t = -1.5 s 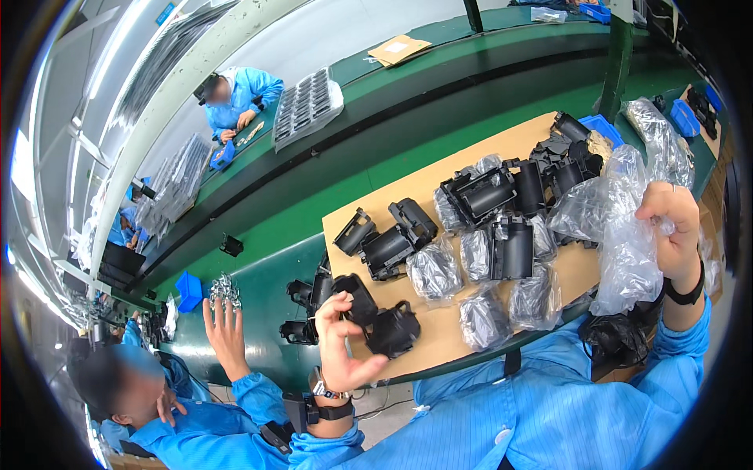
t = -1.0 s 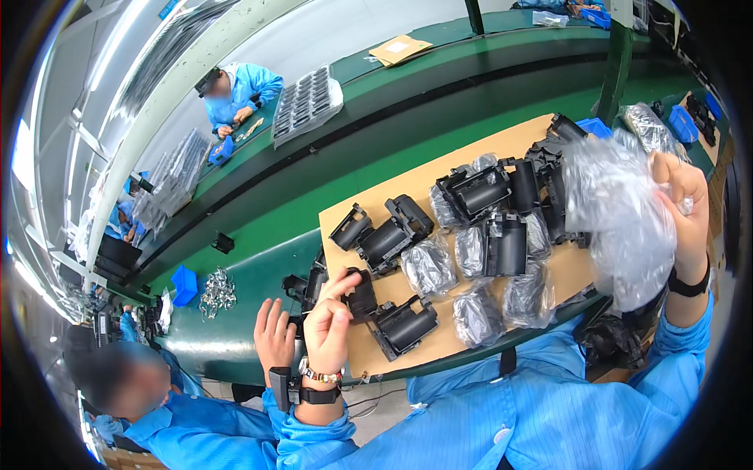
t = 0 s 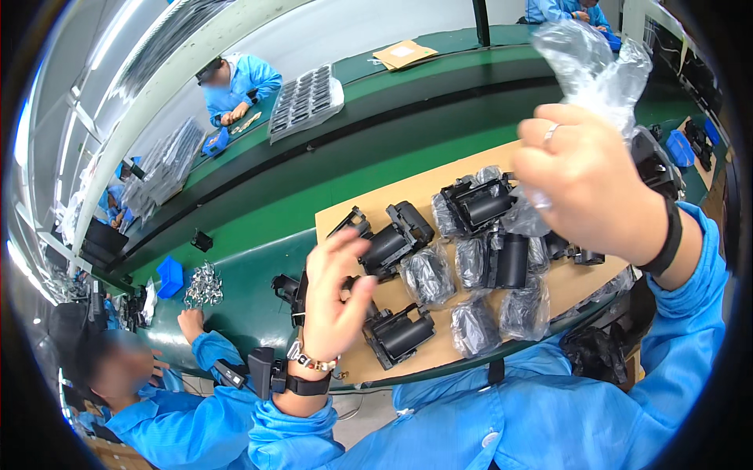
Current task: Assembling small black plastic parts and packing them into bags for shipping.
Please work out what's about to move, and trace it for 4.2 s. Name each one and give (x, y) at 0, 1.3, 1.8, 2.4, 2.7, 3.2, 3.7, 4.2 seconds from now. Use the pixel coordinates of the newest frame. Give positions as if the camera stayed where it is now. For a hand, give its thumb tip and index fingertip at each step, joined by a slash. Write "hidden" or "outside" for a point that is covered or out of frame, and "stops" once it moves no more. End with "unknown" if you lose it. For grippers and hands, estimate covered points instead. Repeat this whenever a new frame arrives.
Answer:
bunch of clear plastic bags: (588, 106) (473, 204) (416, 230) (514, 160) (508, 128) (441, 199) (440, 151) (429, 225)
bagged black plastic part: (427, 276) (423, 272) (366, 244) hidden hidden hidden hidden hidden
bagged black plastic part: (474, 327) (474, 327) (479, 316) (371, 279) (378, 311) (399, 324) (375, 252) (379, 235)
left hand: (376, 284)/(363, 244) (430, 342)/(429, 329) (473, 345)/(476, 337) (308, 275)/(360, 244) (320, 309)/(346, 254) (413, 356)/(332, 203) (474, 363)/(497, 342) (509, 339)/(522, 316)
right hand: (530, 183)/(540, 178) (418, 240)/(423, 228) (368, 191)/(377, 183) (449, 277)/(431, 212) (456, 229)/(433, 210) (416, 311)/(400, 298) (384, 225)/(372, 214) (388, 181)/(380, 169)

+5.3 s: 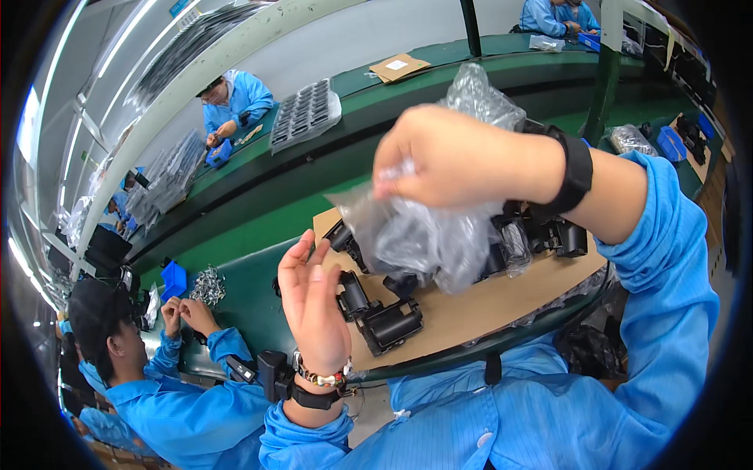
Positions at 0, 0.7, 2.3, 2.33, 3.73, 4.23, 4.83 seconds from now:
bunch of clear plastic bags: (447, 223) (496, 100) (485, 195) (486, 200) (439, 90) (442, 190) (461, 67)
bagged black plastic part: (457, 258) (457, 258) (433, 239) (437, 243) hidden hidden hidden
bagged black plastic part: hidden (437, 215) hidden hidden (383, 199) (399, 263) hidden
left hand: (316, 273)/(310, 238) (436, 281)/(441, 259) (406, 200)/(406, 193) (410, 202)/(409, 196) (358, 152)/(373, 156) (334, 168)/(348, 168) (374, 193)/(389, 186)
right hand: (392, 202)/(394, 189) (545, 81)/(472, 37) (438, 173)/(437, 168) (439, 173)/(439, 168) (443, 194)/(429, 186) (410, 190)/(395, 189) (513, 21)/(502, 8)

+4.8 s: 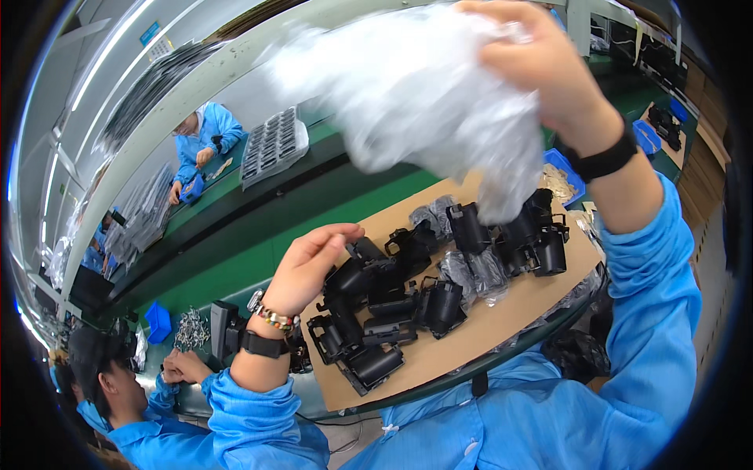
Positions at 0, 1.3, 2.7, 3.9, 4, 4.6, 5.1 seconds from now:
bunch of clear plastic bags: (424, 100) (475, 224) (496, 171) (432, 235) (426, 235) (425, 203) (603, 145)
bagged black plastic part: (433, 217) (399, 233) hidden hidden hidden hidden hidden
bagged black plastic part: hidden hidden (354, 181) (380, 253) (374, 260) (351, 275) (423, 233)
left hand: (344, 234)/(359, 223) (381, 227)/(381, 228) (324, 175)/(349, 164) (319, 195)/(372, 196) (319, 194)/(377, 195) (321, 210)/(365, 201) (393, 244)/(393, 232)
right hand: (478, 45)/(466, 31) (418, 216)/(427, 204) (492, 144)/(502, 132) (379, 193)/(377, 190) (375, 190)/(376, 189) (375, 118)/(375, 125) (624, 85)/(620, 80)

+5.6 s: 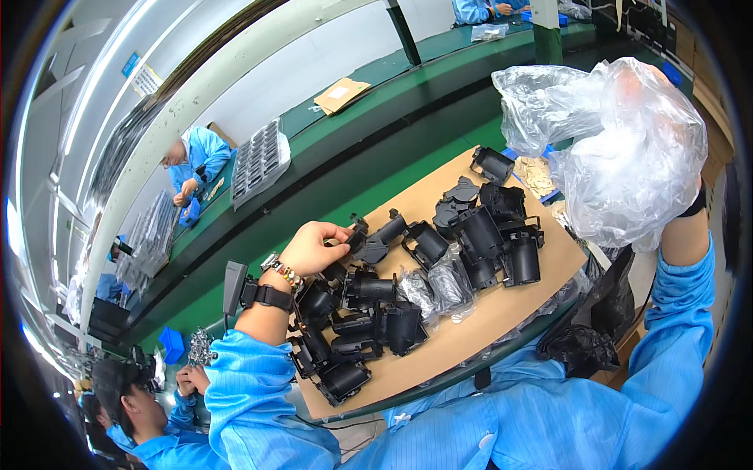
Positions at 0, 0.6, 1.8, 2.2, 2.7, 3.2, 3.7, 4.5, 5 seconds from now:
bunch of clear plastic bags: (618, 153) (599, 192) (476, 228) (467, 225) (489, 216) (487, 211) (425, 251) (586, 332) (630, 360)
bagged black plastic part: (415, 294) (415, 294) (399, 250) (398, 222) hidden hidden hidden hidden hidden
bagged black plastic part: (451, 284) (451, 284) hidden hidden (413, 242) (394, 254) hidden hidden hidden
left hand: (347, 246)/(345, 247) (427, 276)/(430, 253) (419, 308)/(420, 268) (437, 293)/(450, 274) (388, 245)/(390, 241) (378, 238)/(381, 212) (349, 162)/(354, 156) (580, 318)/(589, 296) (568, 385)/(592, 355)
right hand: (632, 86)/(623, 89) (644, 147)/(624, 124) (428, 214)/(426, 207) (424, 199)/(430, 193) (449, 182)/(455, 184) (440, 155)/(446, 164) (386, 211)/(424, 185) (596, 360)/(608, 323) (627, 365)/(630, 348)

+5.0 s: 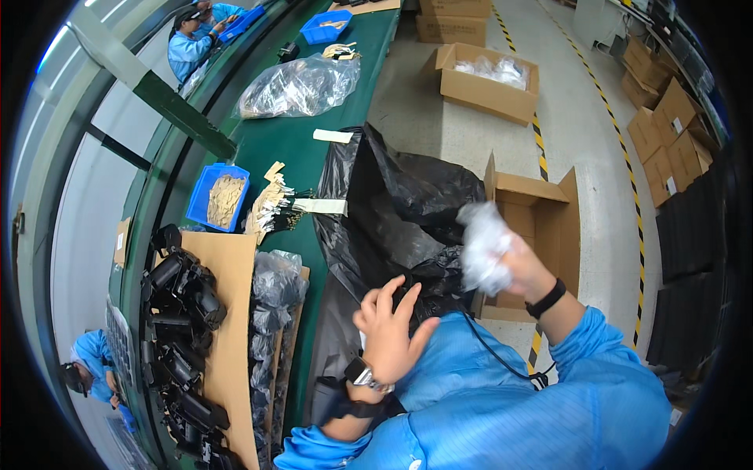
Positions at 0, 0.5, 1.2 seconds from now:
left hand: (427, 334)/(421, 290) (410, 356)/(426, 342) (421, 352)/(424, 338)
right hand: (484, 256)/(471, 238) (408, 250)/(420, 231) (486, 155)/(479, 117)

